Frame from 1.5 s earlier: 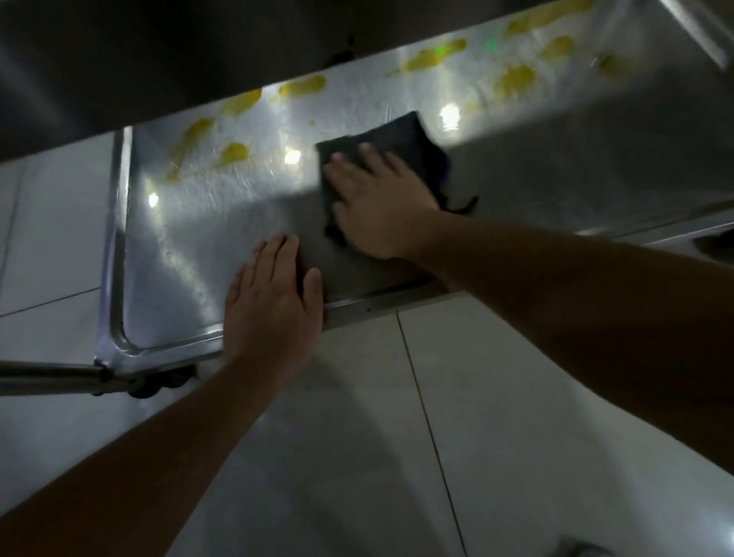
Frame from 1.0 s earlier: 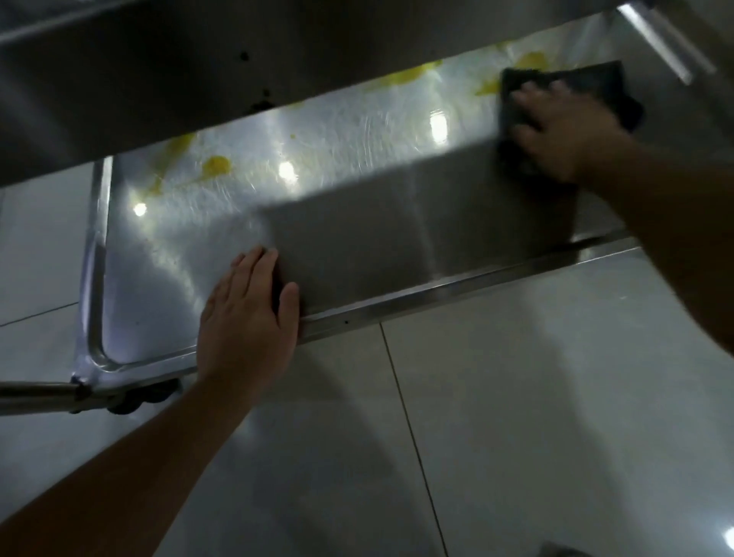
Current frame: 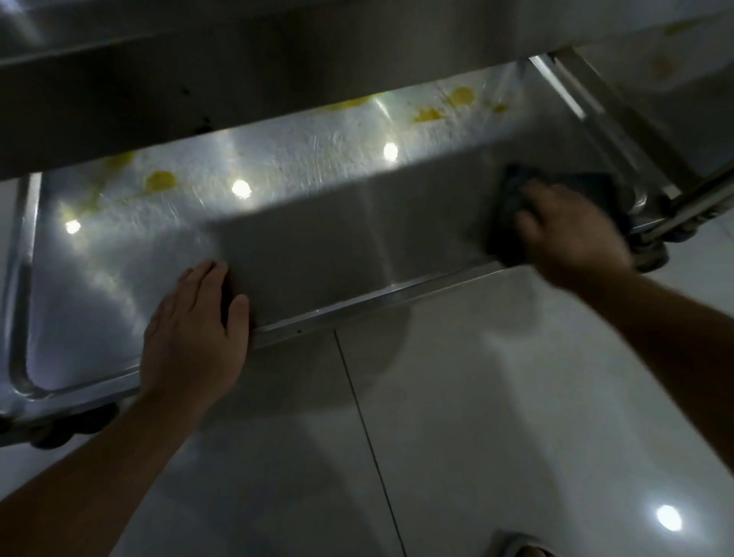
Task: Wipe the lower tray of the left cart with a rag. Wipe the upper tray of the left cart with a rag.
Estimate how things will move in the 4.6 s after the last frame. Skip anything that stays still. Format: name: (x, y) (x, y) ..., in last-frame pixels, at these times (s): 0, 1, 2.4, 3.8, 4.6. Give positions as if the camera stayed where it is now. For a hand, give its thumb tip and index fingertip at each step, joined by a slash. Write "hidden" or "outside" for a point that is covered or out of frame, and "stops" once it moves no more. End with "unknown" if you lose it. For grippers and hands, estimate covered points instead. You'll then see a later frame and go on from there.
dark grey rag: (556, 218) (466, 266) hidden hidden hidden
right hand: (523, 211)/(531, 193) (437, 261)/(451, 264) unknown

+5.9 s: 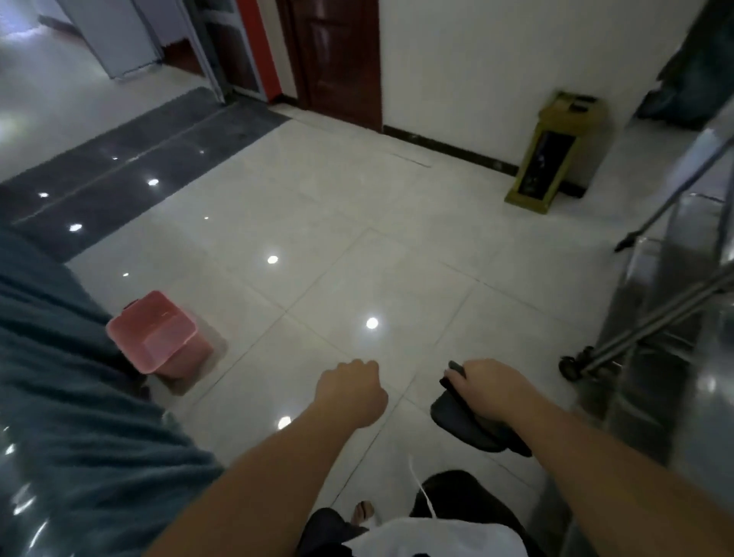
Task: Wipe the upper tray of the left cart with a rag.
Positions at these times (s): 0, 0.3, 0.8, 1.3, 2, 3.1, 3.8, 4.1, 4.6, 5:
dark grey rag: (473, 418) (511, 359) (559, 250) (610, 238) (600, 294) (553, 363) (581, 399) (594, 405) (605, 388) (596, 430)
left hand: (377, 385)/(369, 376) (429, 306)/(423, 300) (499, 212)/(494, 212) (584, 193)/(582, 198) (608, 241)/(608, 249) (569, 329)/(570, 333) (575, 370)/(576, 370) (577, 364)/(575, 362) (614, 369)/(619, 372) (614, 367)/(610, 365)
right hand: (446, 375)/(464, 391) (507, 325)/(509, 319) (554, 216)/(560, 237) (639, 216)/(628, 240) (641, 290)/(619, 302) (571, 366)/(556, 368) (609, 402)/(598, 408) (622, 413)/(612, 419) (616, 378)/(616, 380) (598, 412)/(614, 427)

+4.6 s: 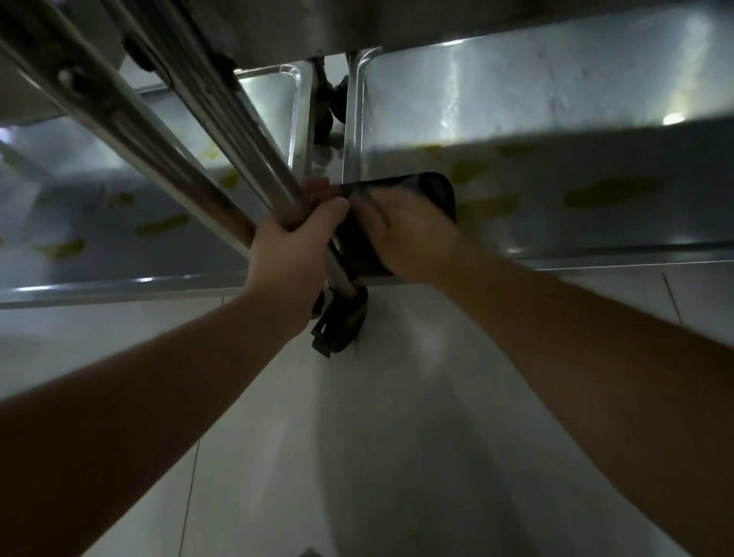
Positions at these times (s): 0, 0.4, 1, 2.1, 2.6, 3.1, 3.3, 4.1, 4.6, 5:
dark grey rag: (396, 221) (516, 209) (419, 183) (430, 224) (438, 244) (583, 246) (668, 240) (683, 238) (713, 231) outside
left hand: (337, 204)/(333, 193) (334, 201)/(336, 213) (336, 217)/(331, 224) (334, 219)/(330, 227) (329, 216)/(324, 225) (325, 214)/(331, 225) (323, 211)/(326, 223) (496, 333)/(492, 320) (604, 212)/(589, 190) (624, 216)/(586, 185)
right hand: (357, 198)/(349, 208) (459, 223)/(467, 183) (374, 170)/(372, 148) (386, 238)/(378, 198) (397, 262)/(383, 229) (561, 272)/(521, 243) (651, 260)/(611, 229) (648, 259)/(610, 228) (678, 247)/(647, 209) outside

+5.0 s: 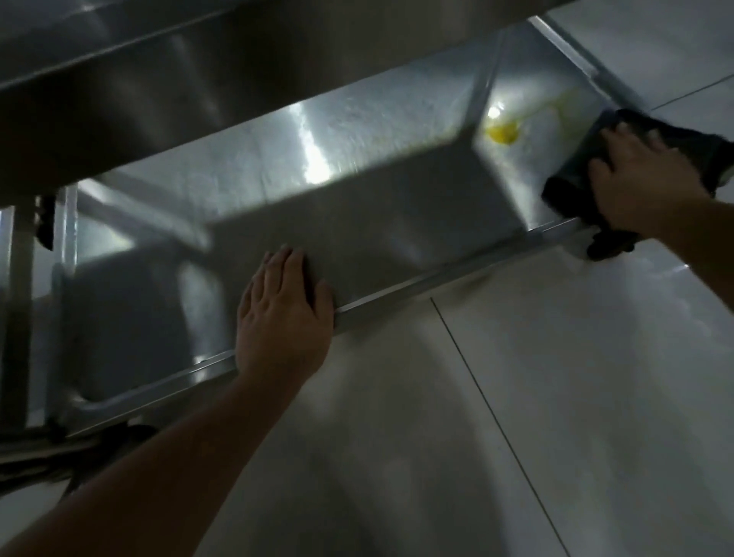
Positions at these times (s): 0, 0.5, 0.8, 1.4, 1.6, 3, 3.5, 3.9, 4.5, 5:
dark grey rag: (634, 172) (383, 205) (530, 120) (384, 146) (544, 112) (586, 191) (609, 163) (590, 212) (648, 204) (392, 299)
right hand: (592, 164)/(607, 144) (359, 225)/(337, 190) (481, 118)/(499, 89) (346, 160)/(338, 136) (495, 110)/(508, 82) (529, 185)/(550, 152) (557, 154)/(572, 121) (533, 208)/(556, 172) (632, 179)/(640, 204) (355, 324)/(343, 302)

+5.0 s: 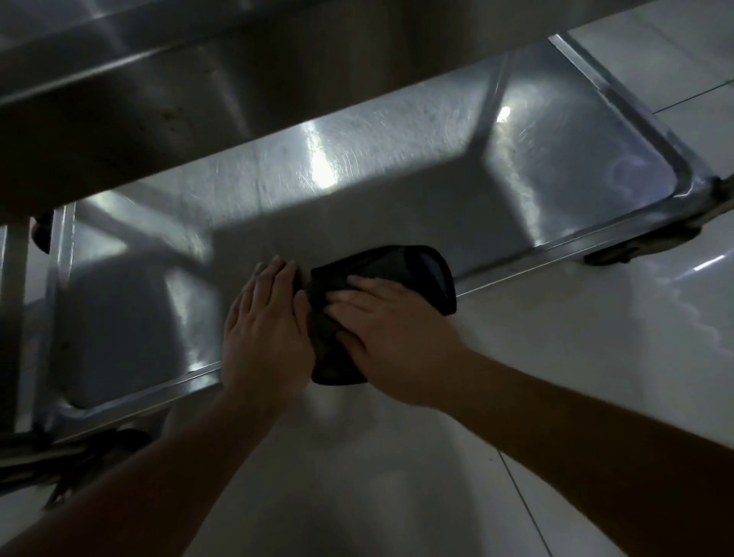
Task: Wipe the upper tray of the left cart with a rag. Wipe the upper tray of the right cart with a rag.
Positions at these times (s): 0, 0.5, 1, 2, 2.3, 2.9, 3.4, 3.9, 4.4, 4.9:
dark grey rag: (378, 308) (523, 149) (374, 284) (456, 478) outside hidden hidden hidden hidden hidden
left hand: (298, 292)/(286, 267) (301, 292)/(287, 265) (297, 285)/(276, 258) (244, 446)/(233, 386) outside unknown
right hand: (339, 334)/(329, 311) (479, 144)/(510, 114) (345, 327)/(335, 282) (427, 449)/(459, 439) outside unknown

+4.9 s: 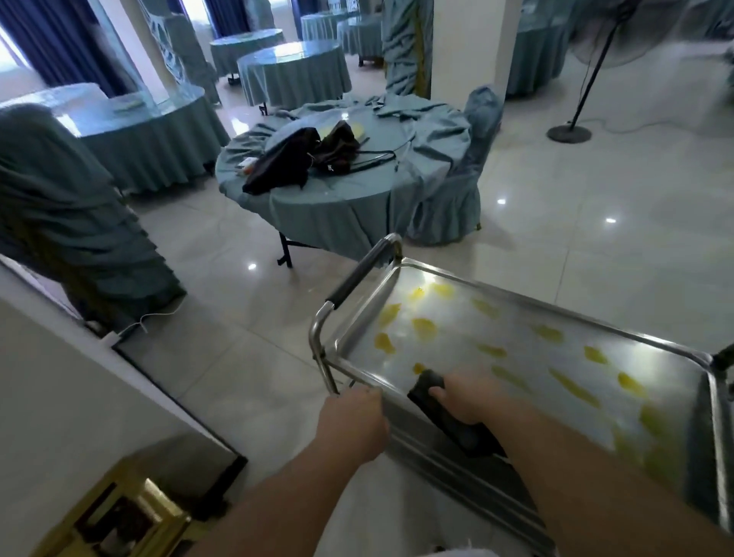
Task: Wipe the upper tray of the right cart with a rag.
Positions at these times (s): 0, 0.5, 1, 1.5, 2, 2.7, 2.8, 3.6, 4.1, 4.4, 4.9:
dark grey rag: (453, 418) (439, 354) (390, 326) (362, 343) (403, 284) (381, 359) (382, 362) (433, 328) (457, 344) (483, 301) (461, 399)
left hand: (380, 414)/(377, 402) (369, 304)/(368, 303) (379, 261)/(384, 255) (391, 266)/(396, 251) (392, 262)/(394, 257) (393, 264)/(394, 257) (393, 264)/(394, 255) (393, 264)/(395, 245) stops
right hand: (433, 386)/(445, 389) (427, 325)/(441, 342) (397, 306)/(396, 322) (337, 347)/(344, 341) (379, 283)/(392, 277) (359, 356)/(374, 341) (362, 361)/(375, 345) (412, 322)/(425, 310) (437, 340)/(446, 327) (463, 292)/(474, 284) (439, 399)/(446, 381)

